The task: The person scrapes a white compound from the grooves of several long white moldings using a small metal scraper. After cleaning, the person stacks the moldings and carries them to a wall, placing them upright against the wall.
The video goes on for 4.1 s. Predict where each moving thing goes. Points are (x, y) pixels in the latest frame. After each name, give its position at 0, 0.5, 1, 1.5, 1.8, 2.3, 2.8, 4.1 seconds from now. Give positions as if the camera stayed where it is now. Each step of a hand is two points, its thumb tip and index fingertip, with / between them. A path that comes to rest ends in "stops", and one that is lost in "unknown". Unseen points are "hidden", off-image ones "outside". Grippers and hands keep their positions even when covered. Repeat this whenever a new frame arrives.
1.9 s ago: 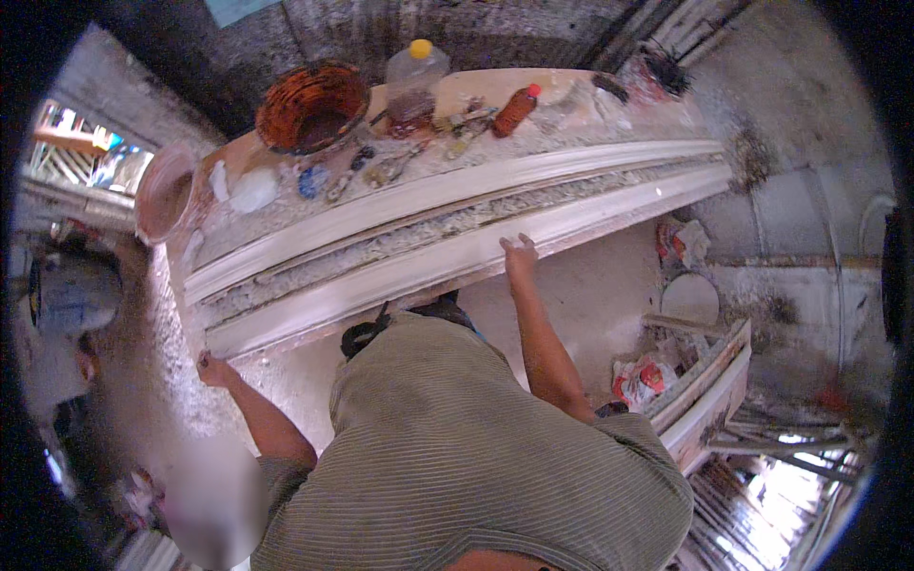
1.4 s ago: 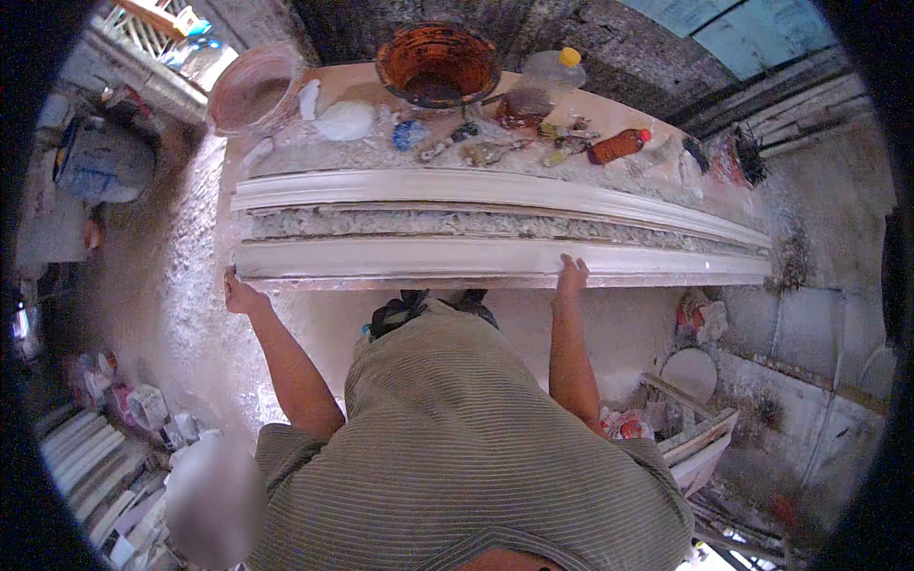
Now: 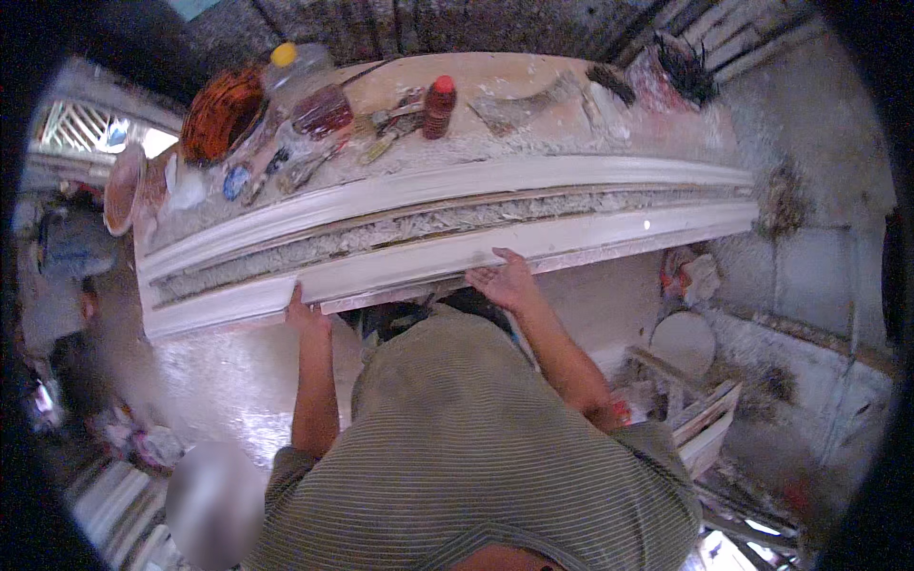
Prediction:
long white plaster molding: (443, 258) (437, 268) (454, 260) (470, 244) (466, 236) (457, 225) (456, 229) (439, 235)
left hand: (301, 284)/(294, 284) (292, 282)/(288, 283) (348, 262)/(330, 273) (358, 234)/(336, 235) (435, 221)/(429, 206) (449, 223)/(439, 211) (452, 230)/(441, 219) (361, 257)/(351, 241)
right hand: (494, 249)/(477, 264) (570, 238)/(557, 249) (575, 219)/(571, 222) (576, 197)/(591, 196) (564, 188)/(570, 189) (542, 207)/(554, 194) (540, 214)/(557, 206) (460, 228)/(462, 209)

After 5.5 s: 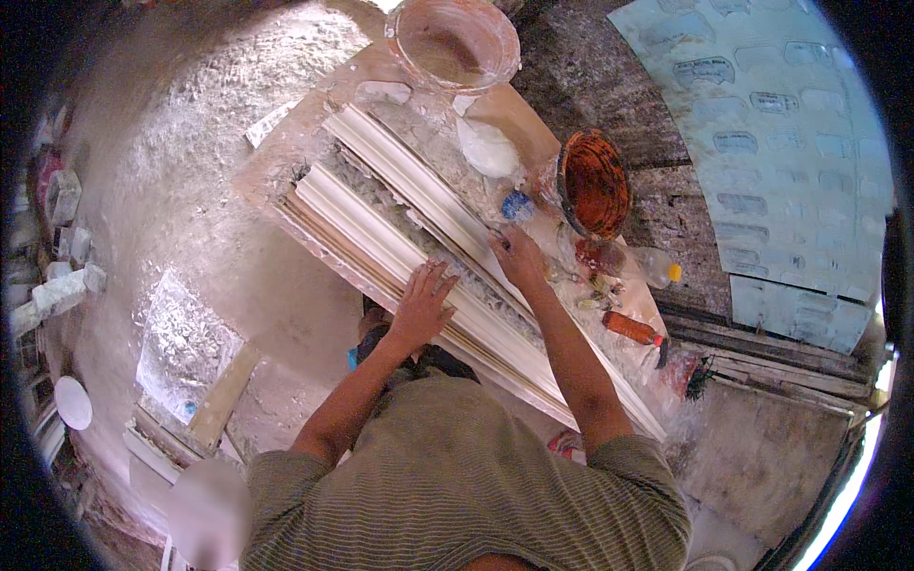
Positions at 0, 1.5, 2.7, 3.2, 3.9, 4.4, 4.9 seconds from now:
long white plaster molding: (536, 283) (514, 308) (525, 323) (519, 317) (510, 295) (517, 296) (516, 305)
small metal scraper: (496, 233) (586, 339) (612, 376) (628, 395) (616, 388) (632, 401) (653, 424)
left hand: (454, 309)/(455, 277) (552, 347)/(551, 320) (563, 354)/(579, 330) (559, 349)/(579, 330) (599, 378)/(616, 362) (607, 386)/(619, 375) (606, 388)/(617, 377)
right hand: (490, 239)/(495, 228) (591, 355)/(593, 347) (609, 389)/(612, 384) (621, 403)/(623, 402) (620, 401)/(622, 397) (627, 414)/(629, 410) (647, 429)/(646, 431)

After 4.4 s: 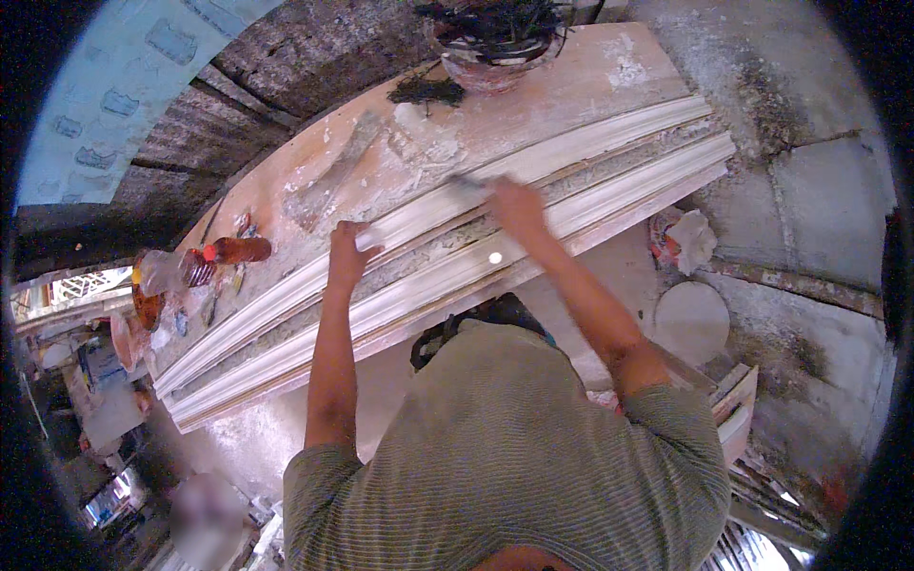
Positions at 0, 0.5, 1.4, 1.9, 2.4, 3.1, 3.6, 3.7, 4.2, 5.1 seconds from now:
long white plaster molding: (317, 276) (329, 273) (421, 222) (423, 216) (388, 232) (301, 276) (290, 288) (296, 283) (296, 283) (299, 269)
small metal scraper: (474, 183) (606, 130) (691, 112) (715, 116) (649, 135) (489, 197) (348, 225) (372, 217) (385, 243) (235, 341)
left hand: (378, 250)/(365, 225) (383, 251)/(368, 229) (344, 278)/(327, 251) (418, 227)/(389, 217) (452, 219)/(433, 209) (347, 260)/(338, 278) (418, 237)/(412, 234) (415, 228)/(410, 224) (435, 223)/(421, 218) (300, 290)/(304, 273)
right hand: (492, 204)/(495, 194) (606, 148)/(611, 151) (711, 118)/(713, 116) (722, 120)/(718, 117) (663, 135)/(654, 132) (502, 196)/(494, 192) (371, 223)/(366, 217) (389, 217)/(384, 210) (395, 233)/(388, 228) (237, 338)/(237, 329)

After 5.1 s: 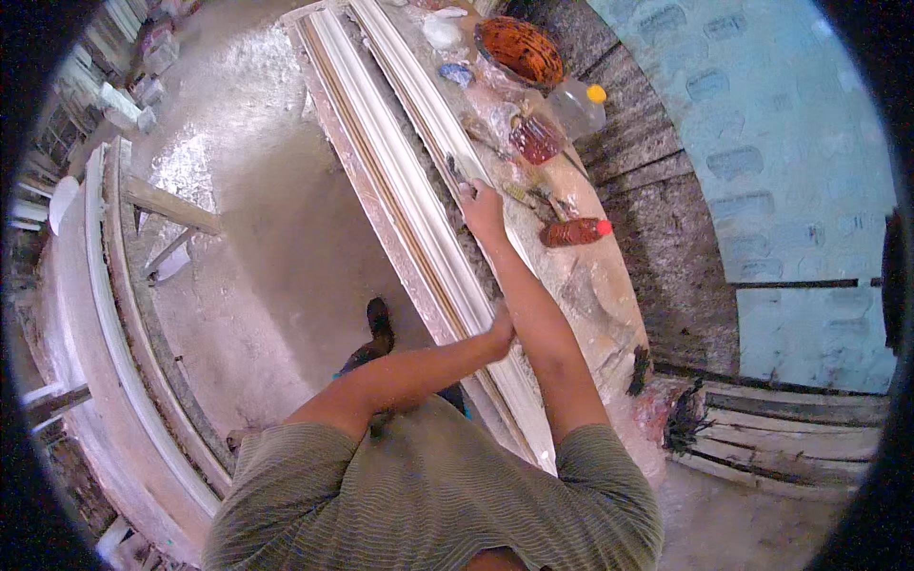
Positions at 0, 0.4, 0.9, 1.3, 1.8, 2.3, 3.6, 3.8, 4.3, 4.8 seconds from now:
long white plaster molding: (443, 250) (443, 250) (443, 250) (443, 250) (443, 250) (442, 281) (466, 297) (462, 287) (459, 281) (447, 272)
long white plaster molding: (493, 236) (496, 228) (489, 244) (493, 243) (503, 262) stops
small metal scraper: (457, 174) (423, 101) (374, 34) outside (353, 14) (412, 159) (533, 400) (511, 371) (530, 409) (540, 432)
left hand: (532, 301)/(540, 299) (488, 197)/(490, 188) (458, 174)/(463, 167) (425, 152)/(435, 137) (358, 148)/(375, 134) (345, 131)/(365, 121) (394, 165)/(423, 151) (428, 206)/(457, 192) (491, 355)/(516, 339) (504, 390)/(521, 375)
right hand: (465, 183)/(469, 180) (426, 107)/(434, 109) (376, 40)/(382, 45) outside (345, 25)/(346, 29) (407, 177)/(410, 178) (515, 411)/(516, 412) (493, 384)/(493, 385) (516, 424)/(519, 422) (526, 447)/(536, 445)

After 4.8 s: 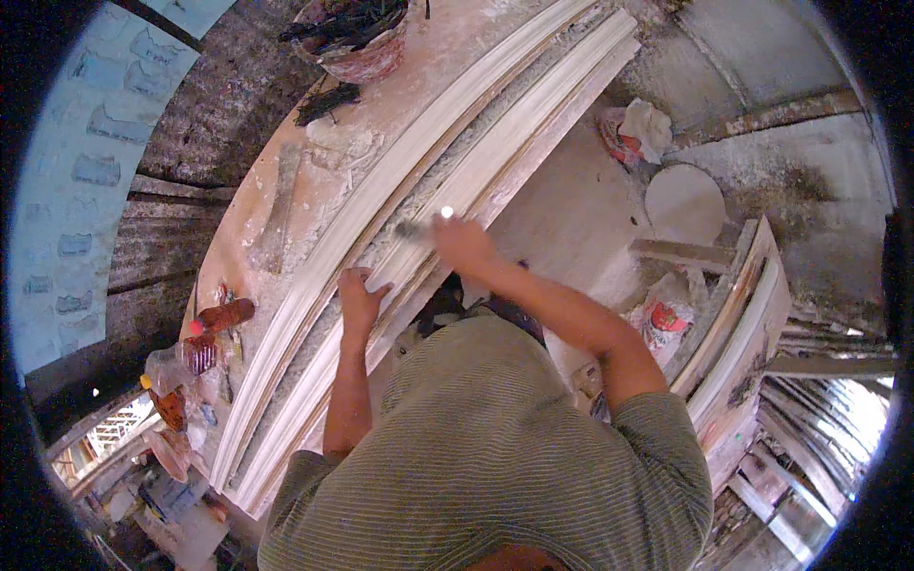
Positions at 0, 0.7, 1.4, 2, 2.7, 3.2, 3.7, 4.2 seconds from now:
long white plaster molding: (331, 350) (380, 285) (404, 264) (412, 258) (472, 175) (420, 256) (374, 305) (354, 342)
small metal scraper: (417, 231) (597, 45) (609, 50) (629, 23) (598, 66) (546, 127) (474, 210) (414, 287)
left hand: (390, 287)/(368, 275) (376, 298)/(355, 286) (405, 286)/(381, 278) (395, 303)/(366, 285) (562, 130)/(550, 116) (540, 164)/(532, 172) (512, 176)/(501, 172) (456, 225)/(446, 228)
right hand: (443, 240)/(439, 224) (602, 59)/(604, 62) (623, 64)/(622, 57) (647, 26)/(644, 22) (605, 66)/(597, 66) (554, 126)/(541, 128) (489, 193)/(475, 197) (428, 268)/(418, 264)

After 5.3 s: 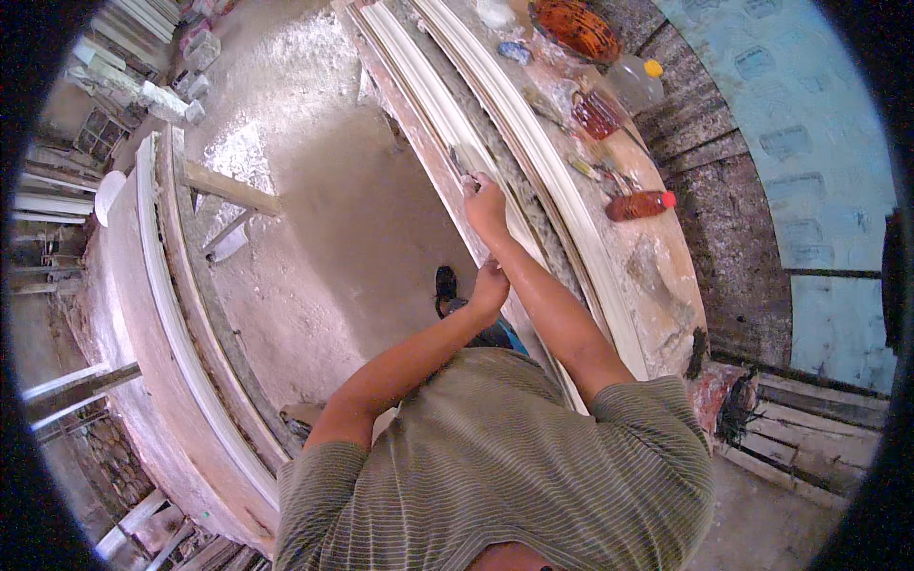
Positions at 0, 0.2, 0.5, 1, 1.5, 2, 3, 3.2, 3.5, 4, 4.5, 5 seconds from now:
long white plaster molding: (503, 236) (498, 232) (490, 200) (476, 175) (474, 168) (482, 196) (522, 258) (522, 257) (511, 256) (515, 245) (515, 230) (552, 194)
small metal scraper: (463, 166) (438, 120) (406, 67) (375, 11) (487, 14) stops
left hand: (515, 268)/(511, 248) (489, 220)/(480, 198) (459, 142)/(456, 134) (458, 141)/(465, 145) (447, 132)/(448, 142) (449, 132)/(457, 143) (466, 149)/(470, 153) (464, 150)/(469, 149) (463, 149)/(460, 141) (468, 163)/(453, 148) (473, 145)/(456, 132) (516, 94)/(494, 78)
right hand: (465, 178)/(470, 174) (441, 133)/(446, 132) (410, 75)/(417, 76) (377, 20)/(385, 19) (497, 32)/(507, 23) (481, 97)/(487, 94) (519, 385)/(542, 395) (546, 405)/(574, 414) (574, 425)/(591, 420) (586, 453)/(598, 444) (608, 454)/(615, 449) (638, 437)/(644, 427)

